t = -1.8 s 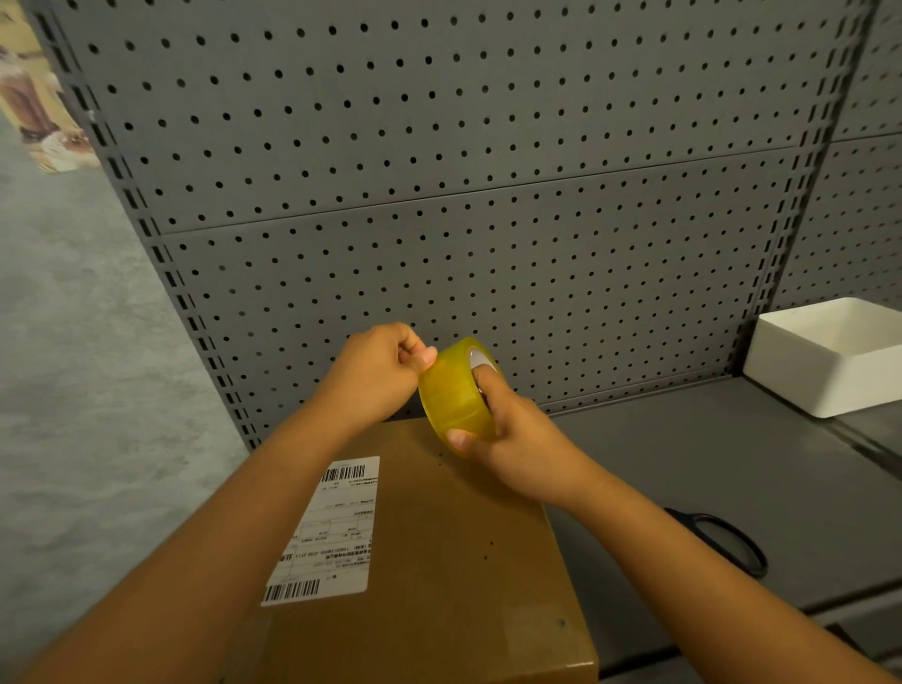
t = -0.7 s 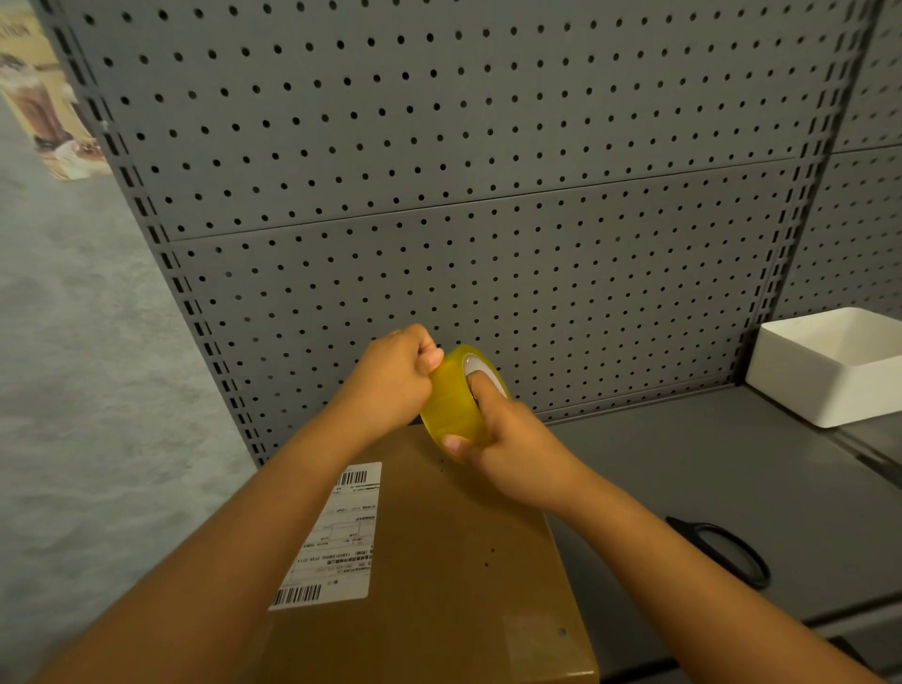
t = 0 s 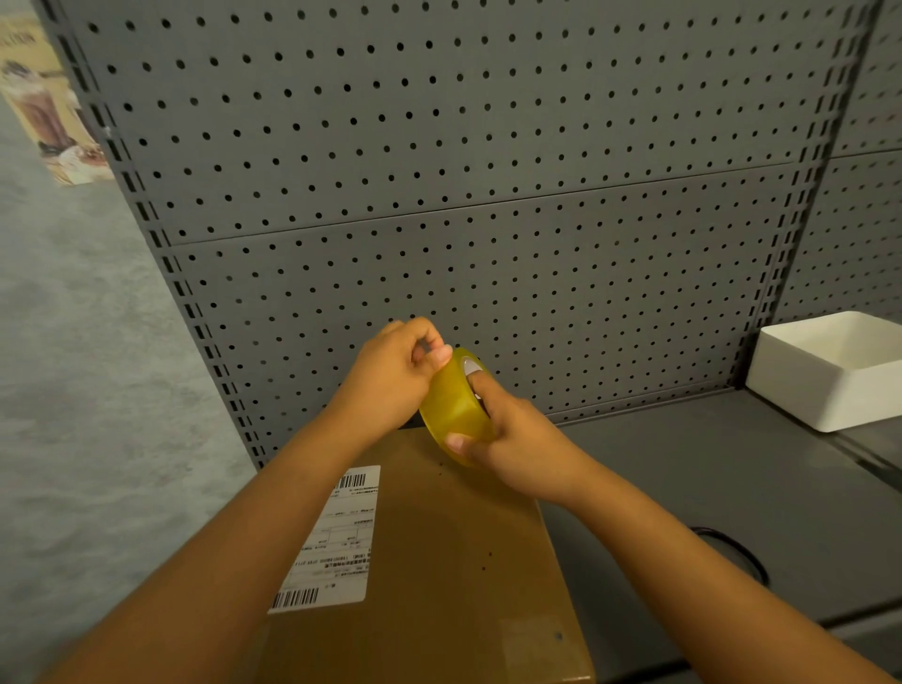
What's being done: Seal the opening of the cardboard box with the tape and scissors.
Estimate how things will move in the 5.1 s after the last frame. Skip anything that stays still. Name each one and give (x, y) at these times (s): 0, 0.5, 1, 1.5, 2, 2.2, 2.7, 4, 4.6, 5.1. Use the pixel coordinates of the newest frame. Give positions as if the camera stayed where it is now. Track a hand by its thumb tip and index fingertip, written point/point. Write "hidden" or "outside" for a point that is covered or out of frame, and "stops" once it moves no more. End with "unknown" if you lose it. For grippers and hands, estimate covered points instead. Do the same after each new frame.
yellow tape roll: (458, 405) (468, 404) (510, 372) (572, 423) (570, 440) (575, 443) stops
left hand: (444, 343)/(440, 354) (447, 346)/(450, 361) (460, 306)/(462, 323) (504, 343)/(501, 358) (478, 388)/(479, 402) (478, 397)/(476, 413) (479, 410)/(474, 424) (477, 414)/(474, 425) (481, 416)/(483, 415) (478, 429)/(484, 418)
right hand: (440, 433)/(447, 373) (448, 418)/(458, 371) (495, 374)/(513, 377) (539, 401)/(572, 416) (541, 390)/(565, 413) (539, 397)/(563, 417) (536, 410)/(575, 419) (532, 411)/(565, 420) stops

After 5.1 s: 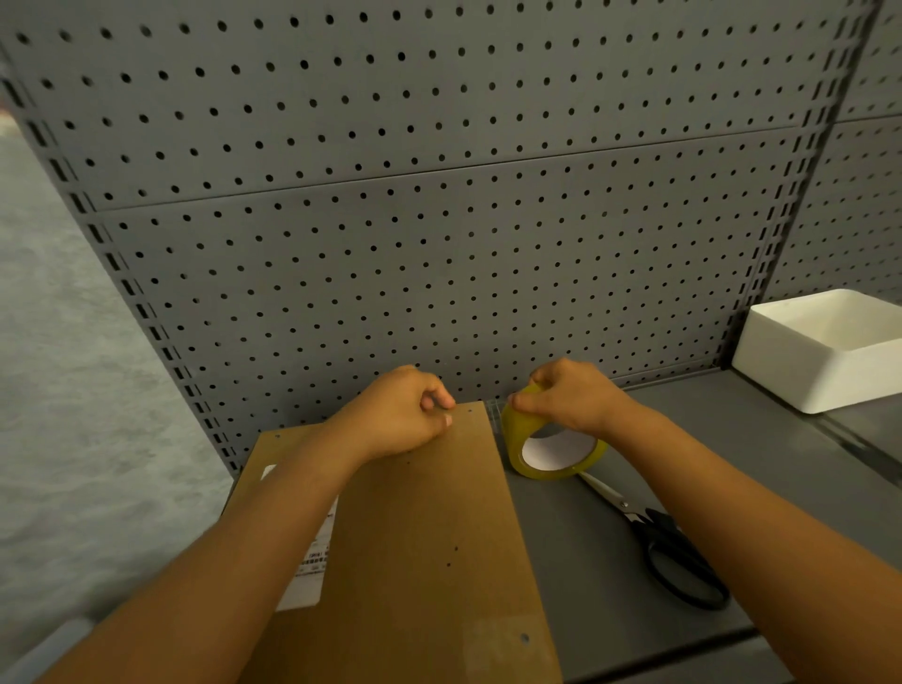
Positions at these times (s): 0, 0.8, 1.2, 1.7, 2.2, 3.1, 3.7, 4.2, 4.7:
yellow tape roll: (554, 434) (558, 434) (559, 433) (557, 433) (554, 430) (579, 414) (575, 416) (575, 412) (567, 411)
left hand: (453, 415)/(460, 403) (479, 437)/(495, 394) (483, 440)/(499, 406) (489, 444)/(502, 405) (483, 422)/(499, 404) (467, 421)/(486, 391) (526, 379)/(490, 404) (539, 401)/(567, 370) (532, 394)/(560, 373)
right hand: (513, 396)/(548, 405) (512, 396)/(541, 405) (514, 396)/(551, 405) (514, 396)/(545, 406) (549, 361)/(538, 393) (537, 369)/(580, 380) (542, 358)/(584, 374) (582, 346)/(598, 355) (641, 479)/(645, 482)

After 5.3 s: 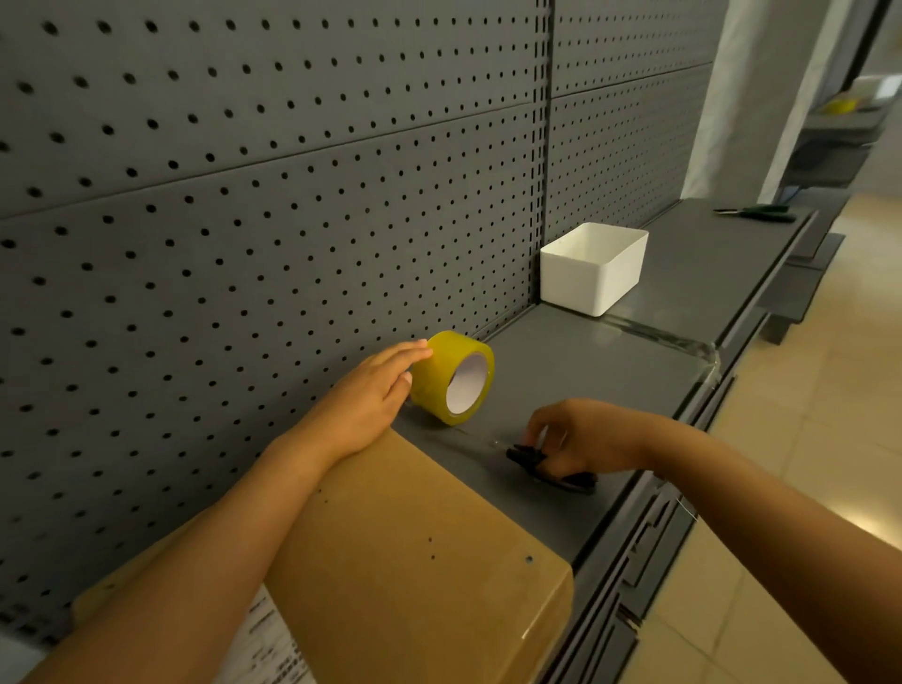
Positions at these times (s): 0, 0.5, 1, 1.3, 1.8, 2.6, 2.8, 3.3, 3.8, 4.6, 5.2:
yellow tape roll: (452, 377) (454, 377) (450, 377) (451, 374) (451, 376) (454, 377) (455, 376) (450, 379) (462, 376) (483, 386) (488, 378)
black-handled scissors: (543, 463) (507, 442) (475, 441) (455, 432) (460, 437) (544, 439) (580, 429) stops
left hand: (409, 371)/(434, 346) (408, 365)/(433, 347) (407, 364)/(433, 349) (405, 363)/(431, 348) (409, 365)/(432, 347) (411, 367)/(433, 345) (411, 368)/(434, 346) (406, 357)/(418, 348) (387, 383)/(366, 426) (372, 416)/(371, 400) (372, 433)/(370, 396)
right hand: (543, 469)/(525, 445) (487, 453)/(495, 453) (450, 437)/(467, 456) (432, 428)/(452, 451) (445, 449)/(459, 447) (558, 449)/(531, 422) (544, 399)/(533, 400) (439, 350)/(434, 324) (442, 367)/(442, 345) (446, 381)/(429, 359) (364, 433)/(349, 395)

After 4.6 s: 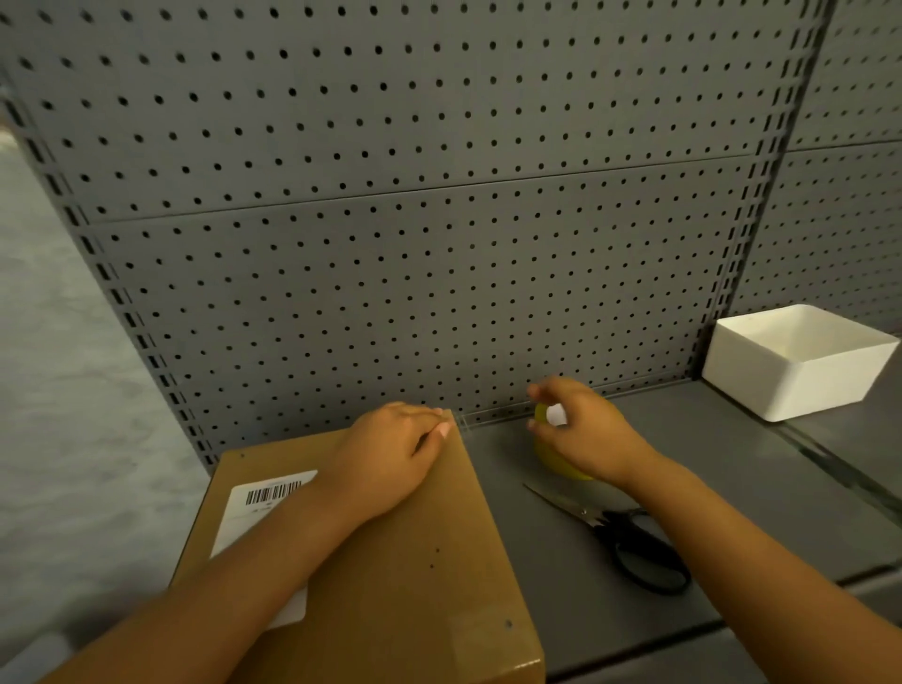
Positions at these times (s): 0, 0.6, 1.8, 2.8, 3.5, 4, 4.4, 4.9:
left hand: (445, 421)/(456, 408) (441, 436)/(455, 404) (441, 439)/(455, 404) (441, 442)/(457, 407) (436, 453)/(441, 446) (435, 453)/(439, 443) (442, 451)/(457, 413) (449, 458)/(454, 409)
right hand: (532, 419)/(527, 392) (436, 433)/(443, 396) (441, 432)/(446, 402) (442, 444)/(452, 403) (432, 453)/(427, 413) (452, 461)/(449, 415) (440, 436)/(435, 412) (445, 458)/(438, 437)

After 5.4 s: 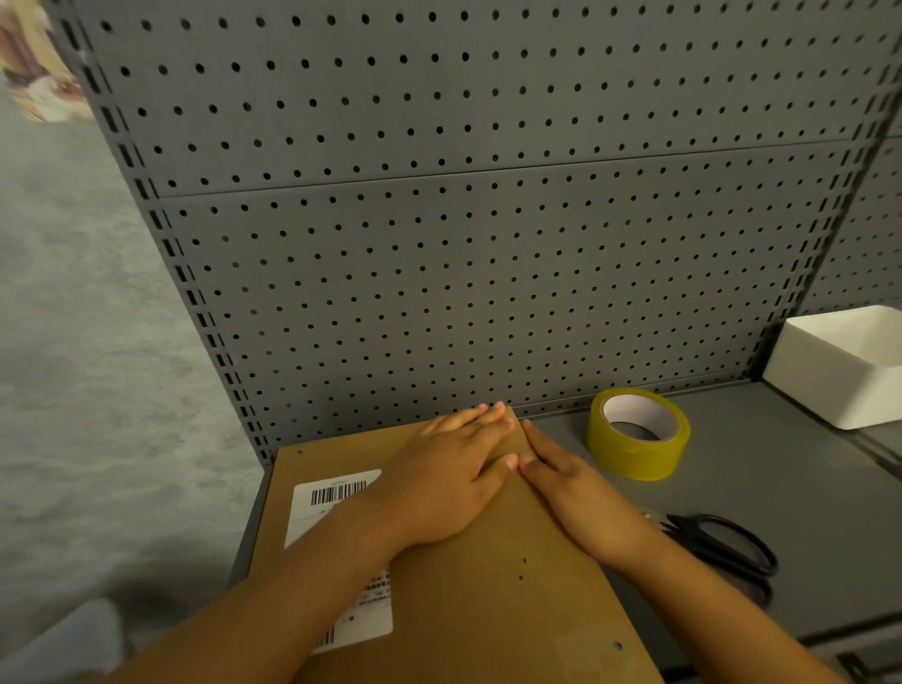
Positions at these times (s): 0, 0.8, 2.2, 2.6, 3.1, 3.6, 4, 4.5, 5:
yellow tape roll: (638, 433) (638, 433) (638, 433) (638, 433) (636, 430) (567, 401) (558, 401) (558, 401) (573, 384)
brown cardboard box with label: (444, 561) (449, 551) (458, 542) (463, 543) (465, 535) stops
left hand: (515, 455)/(519, 407) (375, 441)/(357, 400) (382, 450)/(348, 412) (384, 449)/(346, 410) (498, 435)/(493, 408) (522, 340)/(532, 348) (513, 364)/(520, 362) (486, 368)/(502, 370) (483, 368)/(516, 361)
right hand: (519, 445)/(516, 411) (526, 433)/(525, 405) (519, 440)/(545, 389) (528, 432)/(542, 389) (650, 448)/(621, 414) (566, 410)/(560, 392) (559, 408)/(550, 394) (552, 404)/(545, 371) (568, 383)/(570, 354)

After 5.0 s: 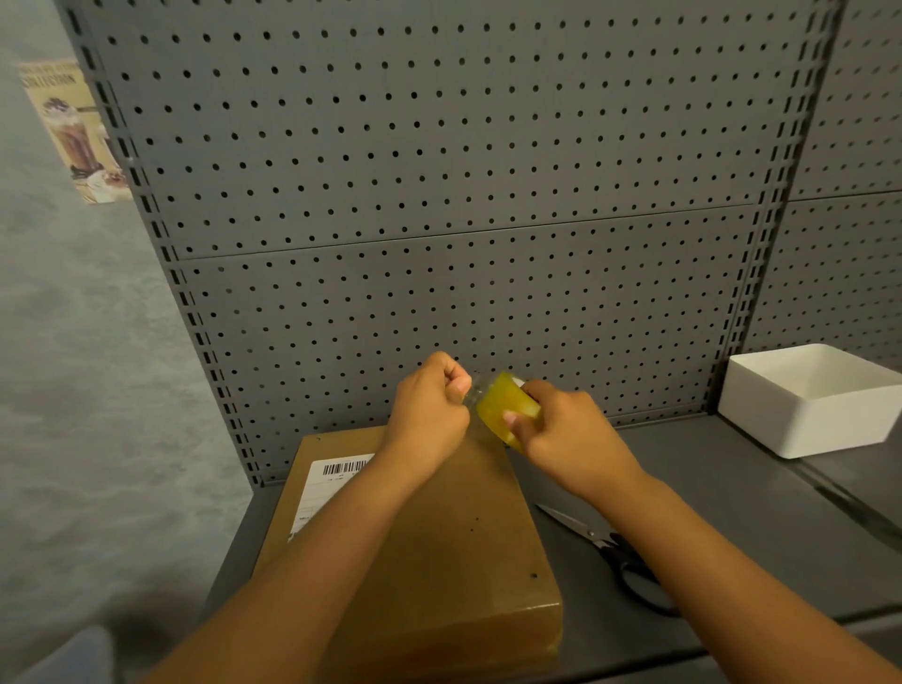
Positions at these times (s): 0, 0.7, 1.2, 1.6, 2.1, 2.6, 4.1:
yellow tape roll: (514, 412) (528, 411) (546, 435) (570, 470) (572, 443) (566, 435) (543, 427)
left hand: (434, 397)/(460, 390) (455, 392)/(477, 391) (457, 378)/(461, 389) (484, 376)/(482, 390) (475, 380)/(478, 394) (437, 376)/(443, 390) (408, 432)/(403, 447)
right hand: (507, 410)/(514, 386) (515, 396)/(532, 404) (518, 410)/(551, 427) (544, 412)/(601, 435) (536, 408)/(581, 429) (537, 399)/(585, 417) (494, 395)/(514, 395)

